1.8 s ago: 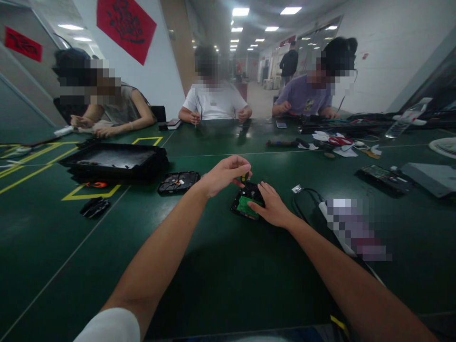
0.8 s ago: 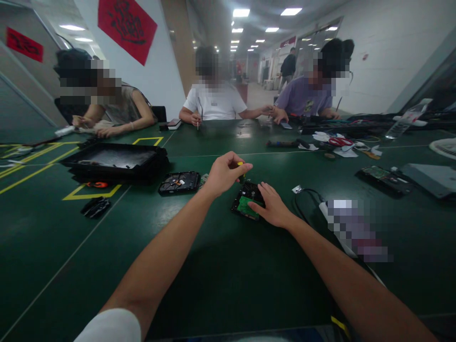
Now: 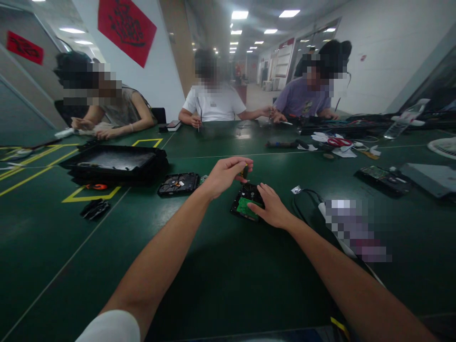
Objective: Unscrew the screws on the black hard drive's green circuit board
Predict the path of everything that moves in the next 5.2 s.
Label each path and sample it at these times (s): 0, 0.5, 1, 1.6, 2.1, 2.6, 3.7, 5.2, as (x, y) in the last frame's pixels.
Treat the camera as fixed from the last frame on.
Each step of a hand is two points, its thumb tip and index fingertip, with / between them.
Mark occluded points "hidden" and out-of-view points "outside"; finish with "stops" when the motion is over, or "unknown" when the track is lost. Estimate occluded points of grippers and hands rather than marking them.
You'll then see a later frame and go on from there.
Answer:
left hand: (250, 162)/(254, 163) (253, 165)/(247, 165) (253, 166)/(254, 164) (250, 166)/(247, 165) (250, 166)/(251, 163) (247, 166)/(253, 163) (249, 169)/(254, 163) (256, 170)/(259, 162)

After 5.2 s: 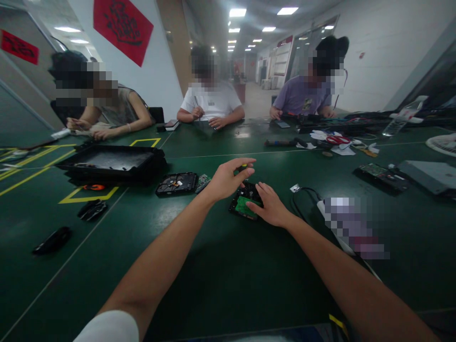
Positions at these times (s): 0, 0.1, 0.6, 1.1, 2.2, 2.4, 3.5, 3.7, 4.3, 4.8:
left hand: (253, 169)/(257, 161) (252, 167)/(259, 161) (255, 169)/(249, 171) (252, 164)/(246, 169) (250, 164)/(248, 166) (246, 162)/(249, 165) (246, 163)/(248, 169) (242, 160)/(247, 167) (246, 162)/(249, 166) (243, 160)/(247, 166)

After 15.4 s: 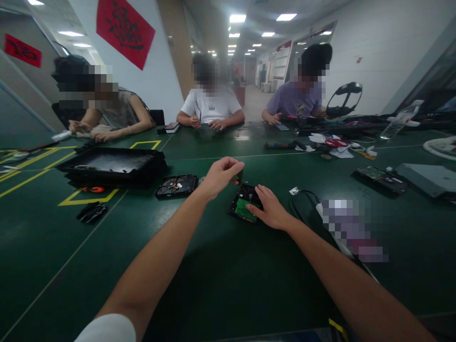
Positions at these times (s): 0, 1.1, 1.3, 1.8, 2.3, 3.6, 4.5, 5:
right hand: (247, 206)/(253, 187) (268, 187)/(262, 184) (262, 192)/(257, 192) (259, 195)/(254, 193) (257, 197)/(253, 194) stops

